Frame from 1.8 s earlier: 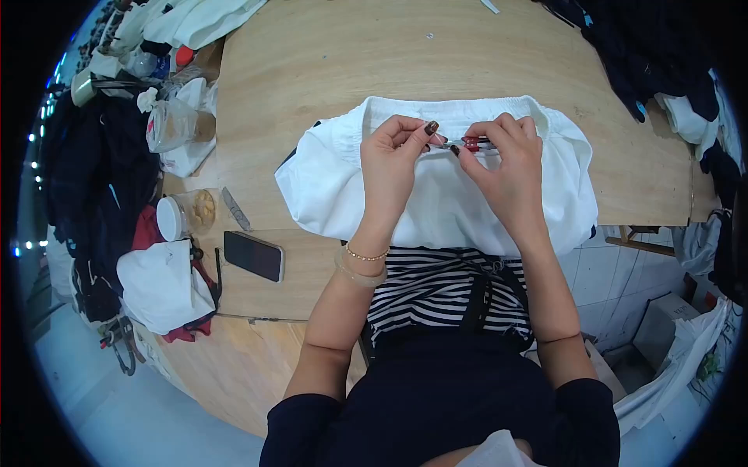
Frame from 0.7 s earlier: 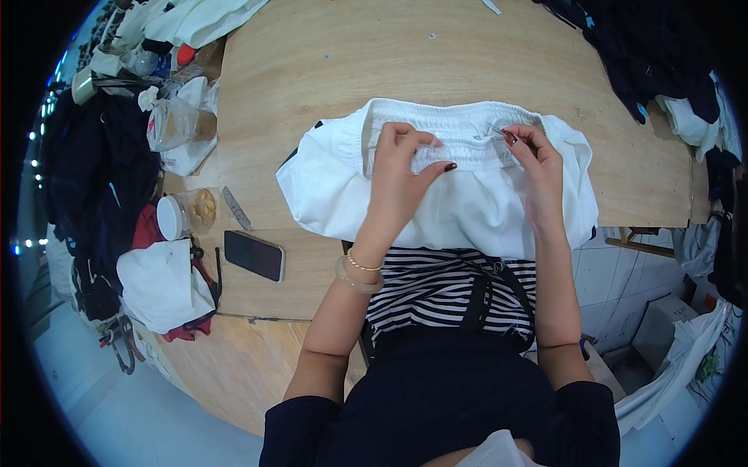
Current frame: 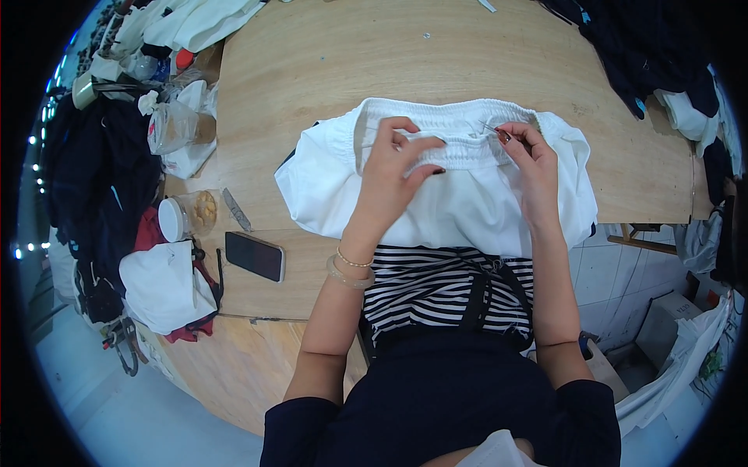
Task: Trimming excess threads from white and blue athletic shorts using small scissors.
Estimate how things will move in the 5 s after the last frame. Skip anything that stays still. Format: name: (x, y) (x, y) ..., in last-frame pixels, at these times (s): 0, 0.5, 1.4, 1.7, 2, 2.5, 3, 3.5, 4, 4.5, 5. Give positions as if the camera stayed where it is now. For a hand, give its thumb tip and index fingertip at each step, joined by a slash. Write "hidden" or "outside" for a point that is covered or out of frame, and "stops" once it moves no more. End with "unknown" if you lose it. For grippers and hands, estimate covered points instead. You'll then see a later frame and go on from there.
small red thread snips: (504, 137) (503, 136) (489, 150) (476, 145) (471, 147) (495, 140) (489, 141) (470, 137) (480, 137) (473, 141) (467, 141)
left hand: (431, 164)/(428, 147) (431, 162)/(429, 154) (425, 141)/(428, 136) (425, 140)/(428, 136) (427, 140)/(426, 138) (423, 141)/(423, 139) (430, 141)/(428, 138) (422, 135)/(424, 132) (426, 147)/(425, 142) (424, 134)/(423, 136) (419, 134)/(420, 134)
right hand: (506, 139)/(500, 130) (503, 138)/(499, 130) (485, 160)/(494, 145) (472, 157)/(480, 142) (466, 157)/(473, 143) (490, 150)/(498, 135) (482, 151)/(494, 134) (469, 148)/(473, 132) (477, 148)/(483, 131) (471, 151)/(476, 136) (466, 151)/(471, 136)

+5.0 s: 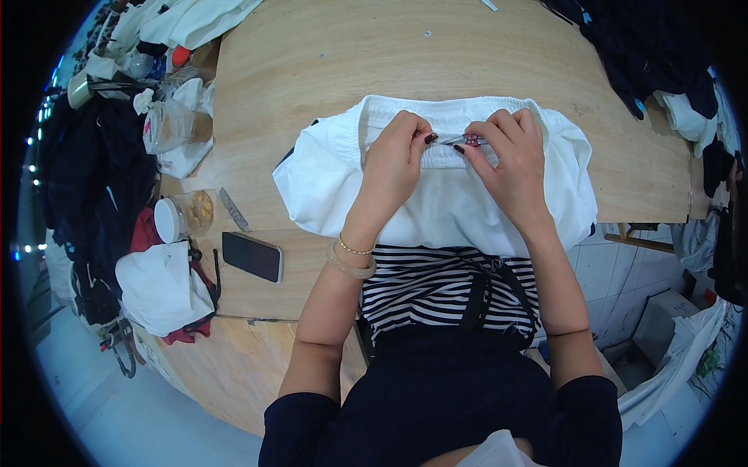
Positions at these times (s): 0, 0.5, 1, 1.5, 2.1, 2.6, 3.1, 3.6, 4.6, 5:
left hand: (422, 133)/(423, 132) (419, 131)/(420, 131) (416, 134)/(417, 132) (417, 136)/(415, 134) (414, 130)/(412, 134) (410, 130)/(410, 134) (415, 145)/(415, 144) (404, 132)/(406, 136) (419, 146)/(421, 136) (418, 144)/(420, 137)

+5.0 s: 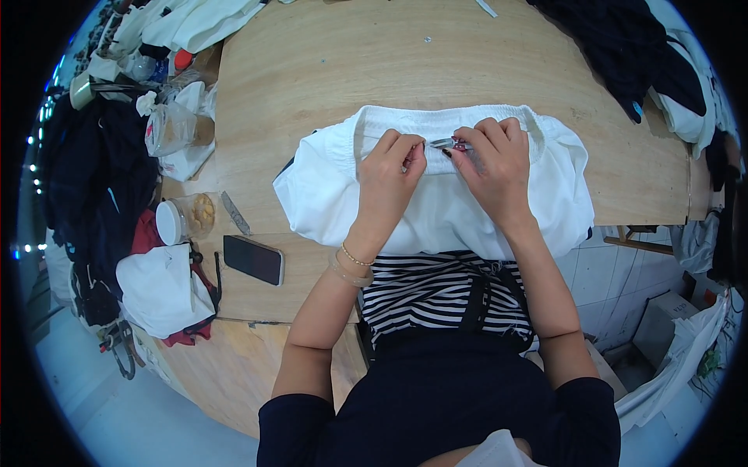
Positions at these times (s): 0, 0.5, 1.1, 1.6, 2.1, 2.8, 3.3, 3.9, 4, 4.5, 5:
small red thread snips: (459, 144) (493, 125) (480, 131) (504, 160) (495, 168) (495, 167) (485, 161) (500, 141) (499, 135) (478, 146) (488, 123)
left hand: (418, 150)/(419, 143) (383, 88)/(369, 52) (418, 163)/(429, 159) (420, 167)/(435, 163) (427, 175)/(440, 169) (428, 174)/(441, 168) (431, 175)/(444, 169) (425, 166)/(437, 167) (424, 168)/(435, 169) (435, 167)/(446, 165) (419, 141)/(422, 126)
right hand: (456, 154)/(462, 138) (484, 134)/(496, 119) (483, 130)/(474, 137) (496, 165)/(518, 168) (485, 171)/(510, 174) (486, 170)/(511, 173) (477, 164)/(495, 167) (499, 141)/(502, 148) (498, 139)/(502, 141) (470, 149)/(467, 142) (473, 135)/(477, 133)

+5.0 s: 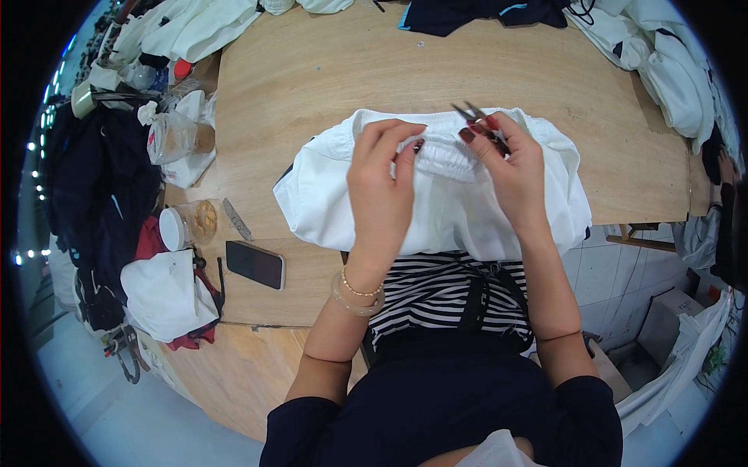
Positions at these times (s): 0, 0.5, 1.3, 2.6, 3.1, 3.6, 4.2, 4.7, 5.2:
small red thread snips: (482, 126) (506, 148) (471, 173) (514, 141) (518, 142) (517, 153) (516, 171) (498, 177) (492, 177)
left hand: (414, 146)/(416, 131) (430, 158)/(430, 153) (426, 143)/(412, 125) (439, 175)/(450, 182) (446, 179)/(455, 182) (442, 180)/(451, 183) (439, 178)/(452, 186) (441, 181)/(453, 186) (445, 183)/(454, 188)
right hand: (466, 139)/(471, 136) (503, 161)/(504, 152) (467, 185)/(480, 173) (473, 171)/(479, 155) (477, 161)/(487, 151) (483, 160)/(490, 151) (509, 175)/(519, 169) (490, 188)/(505, 172) (485, 190)/(501, 170)

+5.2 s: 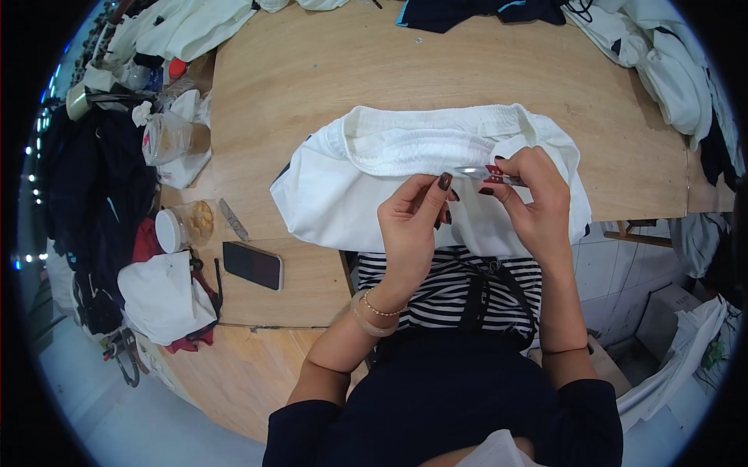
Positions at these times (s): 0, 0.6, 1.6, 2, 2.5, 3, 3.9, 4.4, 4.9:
small red thread snips: (492, 174) (506, 145) (493, 155) (495, 158) (496, 156) (495, 157) (494, 155) (493, 154) (488, 156)
left hand: (445, 181)/(454, 185) (445, 184)/(454, 190) (441, 163)/(436, 147) (441, 166)/(438, 149) stops
right hand: (486, 187)/(501, 167) (511, 161)/(497, 147) (489, 157)/(504, 154) (489, 161)/(507, 157) (490, 159)/(507, 155) (490, 160)/(507, 157) (487, 160)/(505, 156) stops

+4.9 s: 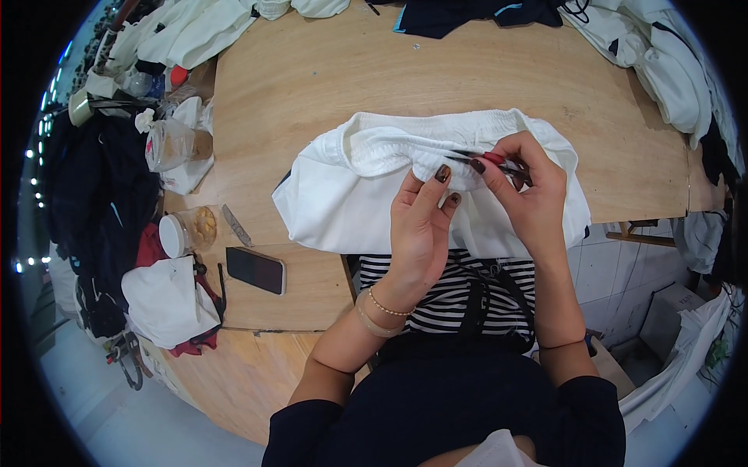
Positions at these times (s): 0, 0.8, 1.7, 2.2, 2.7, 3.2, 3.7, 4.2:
small red thread snips: (485, 161) (469, 130) (483, 123) (464, 123) (464, 125) (476, 146) (489, 128) (468, 150)
left hand: (439, 175)/(439, 158) (430, 171)/(430, 179) (435, 138)/(440, 133) (433, 136)/(438, 134) (437, 141)/(440, 137) (439, 153)/(442, 142) stops
right hand: (479, 166)/(497, 159) (455, 142)/(458, 137) (490, 122)/(490, 118) (469, 125)/(473, 118) (470, 129)/(474, 121) (469, 160)/(475, 143) (479, 143)/(488, 134) (474, 160)/(482, 148)

